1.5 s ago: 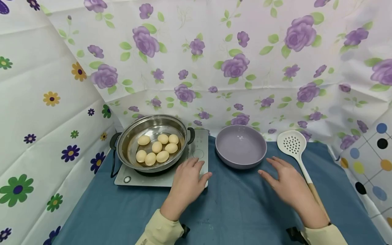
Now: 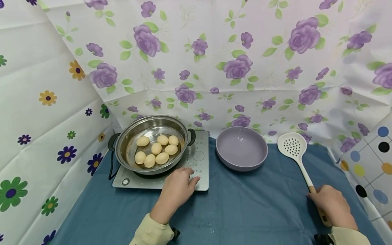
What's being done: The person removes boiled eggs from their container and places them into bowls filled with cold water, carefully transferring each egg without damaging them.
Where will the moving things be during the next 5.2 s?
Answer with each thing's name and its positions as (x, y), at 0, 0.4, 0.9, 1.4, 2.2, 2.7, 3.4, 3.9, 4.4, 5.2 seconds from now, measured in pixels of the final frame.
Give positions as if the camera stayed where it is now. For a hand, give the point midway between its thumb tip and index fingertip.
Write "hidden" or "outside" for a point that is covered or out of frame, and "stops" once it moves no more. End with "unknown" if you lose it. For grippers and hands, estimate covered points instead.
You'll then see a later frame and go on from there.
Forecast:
white slotted spoon with wooden handle: (303, 169) (304, 170) (304, 171) (304, 171) (295, 150) (292, 140) (284, 129) (271, 124) (248, 116) (213, 115)
left hand: (194, 175) (193, 176) (192, 177) (192, 177) (168, 160) (136, 146) (122, 145) (119, 142) (113, 144) (114, 143)
right hand: (304, 195) (306, 191) (308, 187) (315, 193) (314, 178) (312, 165) (307, 151) (296, 143) (271, 133) (240, 128)

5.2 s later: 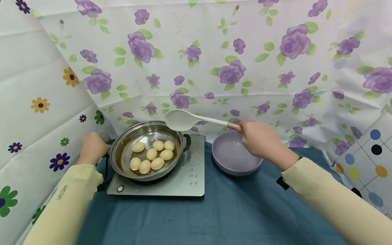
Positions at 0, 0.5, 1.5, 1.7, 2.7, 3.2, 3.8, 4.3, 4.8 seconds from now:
white slotted spoon with wooden handle: (207, 119) (191, 119) (176, 127) (175, 129) (179, 137) (177, 140) (174, 148) (173, 152) (178, 147)
pale brown boiled egg: (158, 145) (158, 145) (158, 145) (158, 145) (161, 151) (159, 156) (150, 164) (152, 162) (156, 154)
pale brown boiled egg: (169, 146) (169, 146) (169, 146) (169, 146) (172, 153) (173, 156) stops
right hand: (234, 132) (218, 130) (192, 132) (192, 133) (196, 141) (194, 141) (192, 145) (191, 148) (197, 142)

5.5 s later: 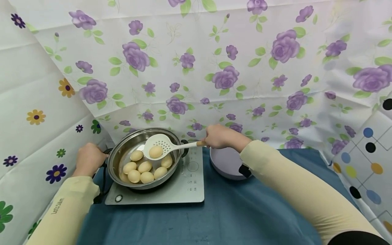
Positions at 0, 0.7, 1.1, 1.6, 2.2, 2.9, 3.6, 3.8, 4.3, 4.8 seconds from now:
white slotted spoon with wooden handle: (179, 147) (183, 145) (189, 139) (214, 132) (245, 139) (255, 150) (252, 152) (250, 151) (251, 148) (250, 148)
pale brown boiled egg: (156, 152) (159, 149) (164, 141) (188, 132) (220, 137) (231, 151) (229, 156) stops
right hand: (203, 143) (207, 143) (215, 139) (241, 135) (271, 144) (279, 154) (276, 156) (274, 156) (275, 153) (275, 152)

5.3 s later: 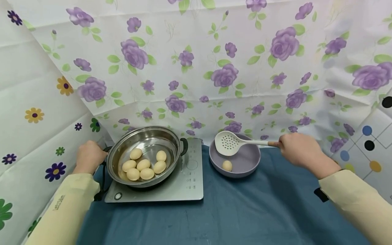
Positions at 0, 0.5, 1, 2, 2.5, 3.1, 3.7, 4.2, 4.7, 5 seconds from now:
white slotted spoon with wooden handle: (251, 142) (253, 139) (249, 140) (204, 130) (187, 135) (183, 140) (180, 146) (176, 151) (174, 153) (173, 153)
pale brown boiled egg: (161, 156) (161, 156) (161, 156) (161, 156) (161, 156) (161, 156) (158, 163) (153, 166) (147, 167) (146, 163)
right hand: (276, 147) (277, 145) (274, 147) (227, 137) (207, 141) (198, 143) (198, 148) (196, 150) (191, 151) (191, 152)

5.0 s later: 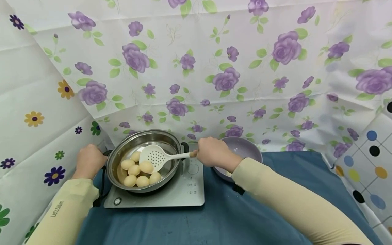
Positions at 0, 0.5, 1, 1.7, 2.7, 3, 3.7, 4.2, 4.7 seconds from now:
white slotted spoon with wooden handle: (174, 157) (176, 154) (178, 152) (179, 152) (194, 146) (208, 141) (241, 145) (253, 150) (257, 154)
pale brown boiled egg: (146, 167) (148, 161) (148, 158) (149, 157) (162, 148) (177, 140) (209, 140) (223, 144) (227, 150)
right hand: (193, 156) (197, 154) (200, 154) (202, 155) (217, 149) (233, 146) (266, 152) (278, 157) (281, 162)

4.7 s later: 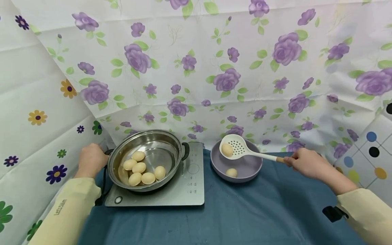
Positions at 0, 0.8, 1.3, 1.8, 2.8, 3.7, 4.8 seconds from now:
white slotted spoon with wooden handle: (257, 154) (255, 158) (256, 153) (257, 152) (258, 152) (231, 143) (185, 145)
pale brown boiled egg: (227, 150) (225, 162) (223, 167) stops
right hand: (281, 163) (279, 164) (282, 161) (284, 160) (282, 159) (257, 149) (210, 148)

